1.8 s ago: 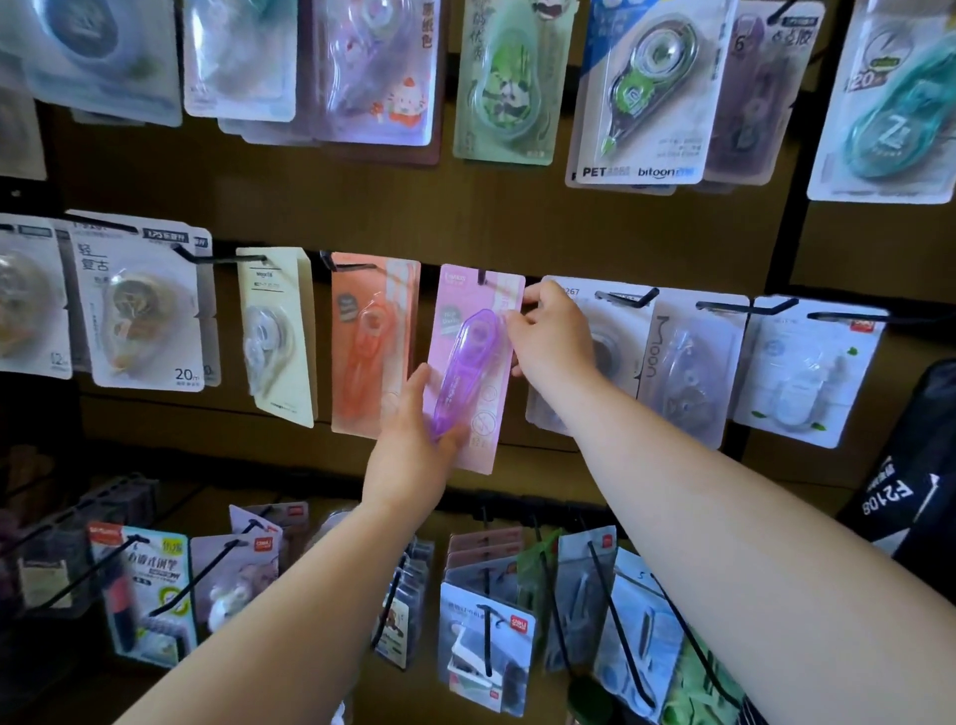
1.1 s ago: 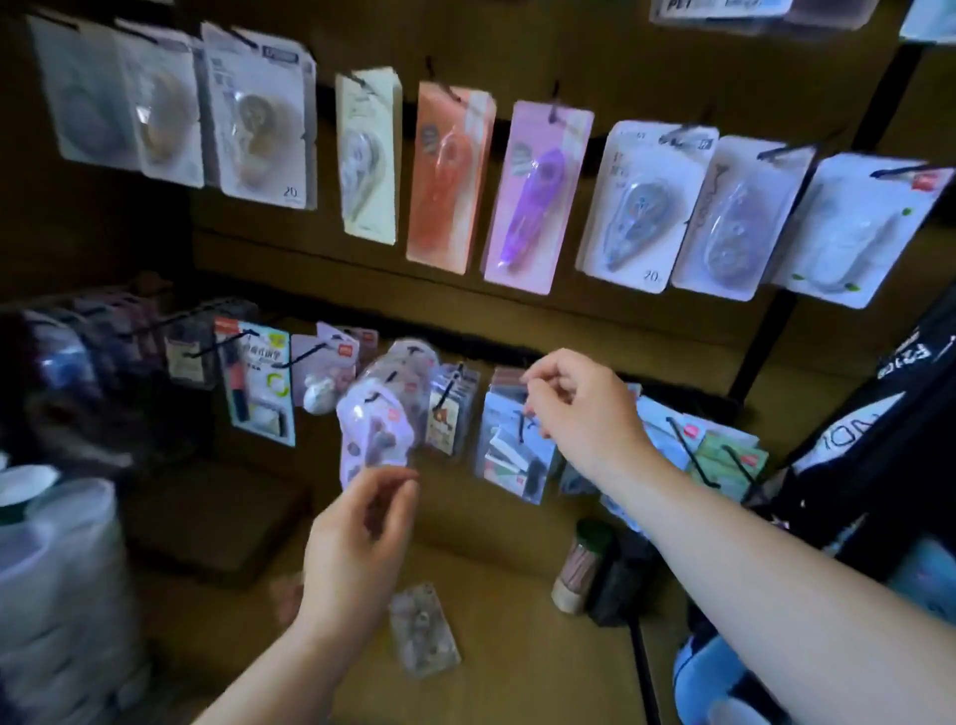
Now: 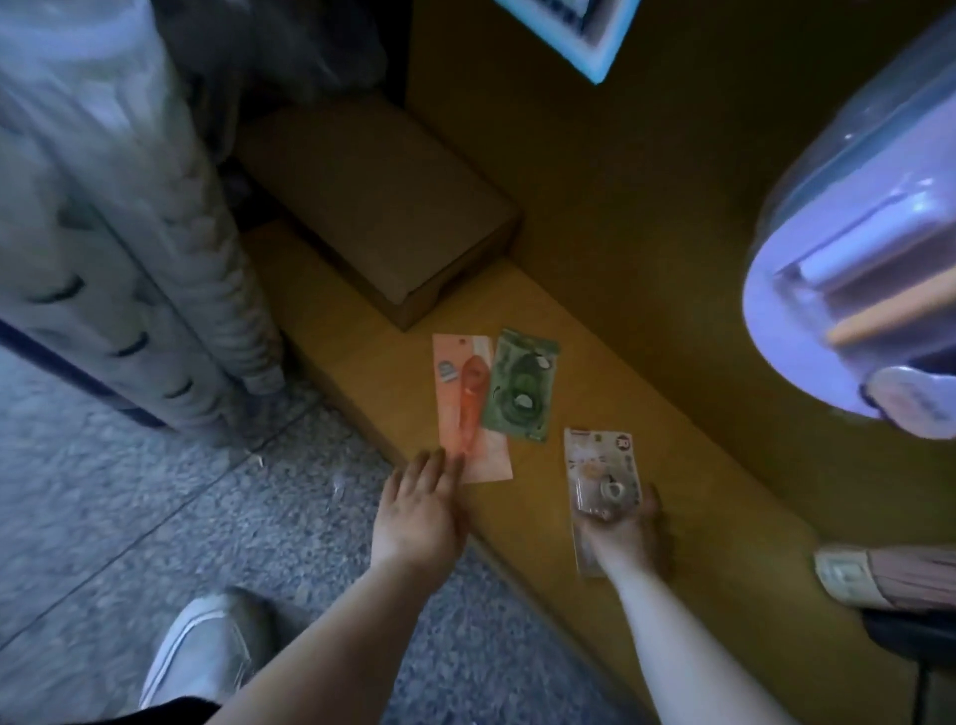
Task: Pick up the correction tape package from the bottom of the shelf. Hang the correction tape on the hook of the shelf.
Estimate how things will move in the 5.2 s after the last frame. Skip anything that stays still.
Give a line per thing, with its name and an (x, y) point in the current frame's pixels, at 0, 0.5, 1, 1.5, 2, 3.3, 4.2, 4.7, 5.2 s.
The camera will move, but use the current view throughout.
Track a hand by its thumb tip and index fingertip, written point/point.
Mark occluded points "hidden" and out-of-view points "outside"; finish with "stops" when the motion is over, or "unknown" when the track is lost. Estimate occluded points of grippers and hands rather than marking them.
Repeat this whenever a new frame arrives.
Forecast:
beige cartoon correction tape pack: (603, 493) (593, 480) (595, 428) (498, 383) (434, 421) hidden hidden hidden hidden
green correction tape pack: (521, 386) (521, 386) (521, 386) (455, 379) (385, 371) hidden hidden hidden hidden
orange correction tape pack: (471, 408) (471, 408) (471, 408) (429, 409) (357, 438) hidden hidden hidden hidden
left hand: (462, 486)/(455, 428) (461, 455)/(458, 430) (470, 462)/(459, 417) (437, 407)/(381, 390) (399, 449)/(380, 445) unknown
right hand: (560, 506)/(641, 487) (597, 484)/(623, 490) (611, 418)/(591, 414) (502, 373)/(496, 364) (429, 413)/(424, 394) unknown

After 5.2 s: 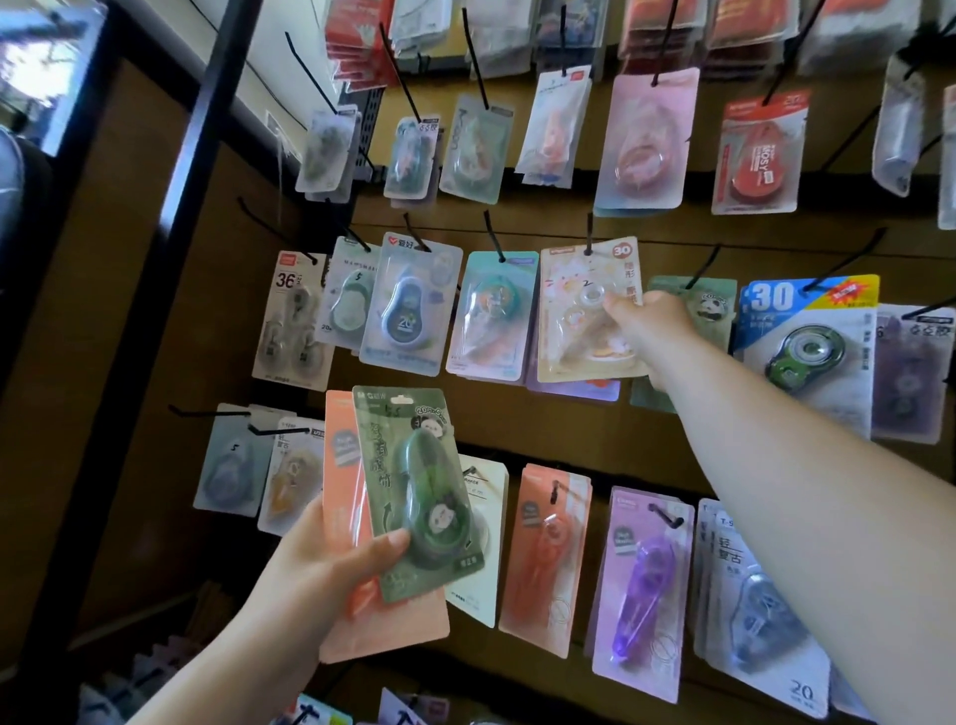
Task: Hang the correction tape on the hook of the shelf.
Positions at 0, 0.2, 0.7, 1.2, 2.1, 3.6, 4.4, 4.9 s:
green correction tape pack: (420, 492) (406, 498) (471, 528) (598, 541) (739, 303) (707, 339) (698, 351) (698, 351)
orange correction tape pack: (366, 526) (353, 531) (413, 561) (525, 595) (527, 581) (513, 580) (533, 628) (544, 623)
left hand: (414, 541)/(402, 492) (401, 547)/(390, 497) (457, 597)/(447, 530) (574, 620)/(548, 565) (573, 605)/(542, 555) (566, 613)/(525, 560) (552, 649)/(497, 561) (557, 630)/(503, 562)
right hand: (606, 289)/(608, 299) (601, 311)/(617, 318) (492, 434)/(519, 378) (583, 525)/(612, 494) (745, 269)/(741, 273) (729, 338)/(750, 308) (562, 500)/(554, 494) (580, 493)/(564, 493)

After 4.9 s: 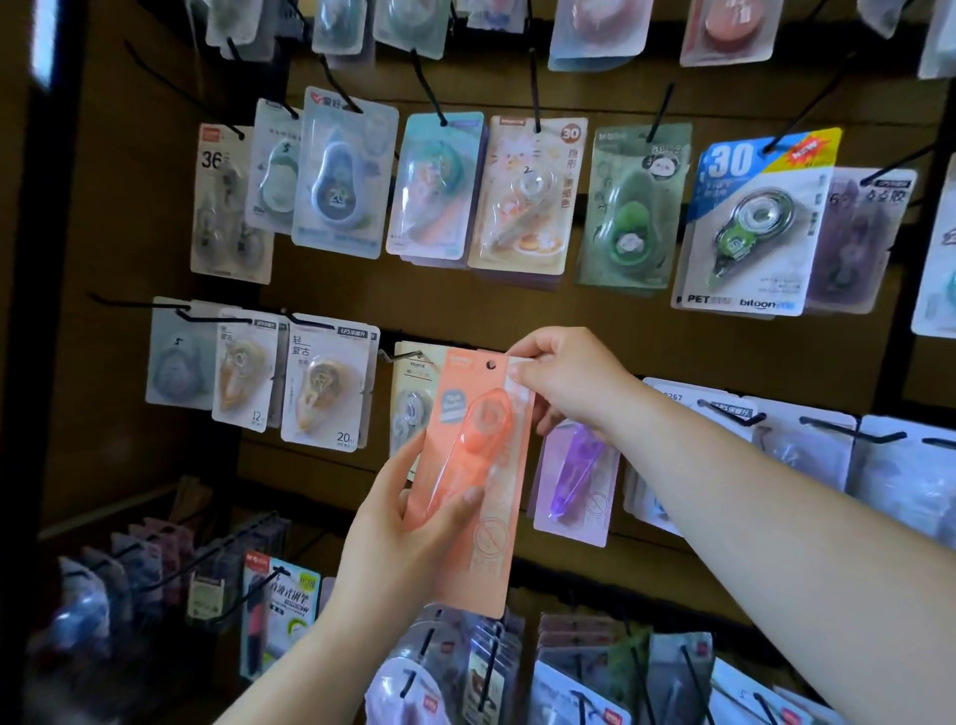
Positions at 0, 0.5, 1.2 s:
orange correction tape pack: (469, 475) (491, 481) (482, 455)
left hand: (476, 478)/(429, 422) (501, 487)/(457, 444) (480, 481)/(438, 423)

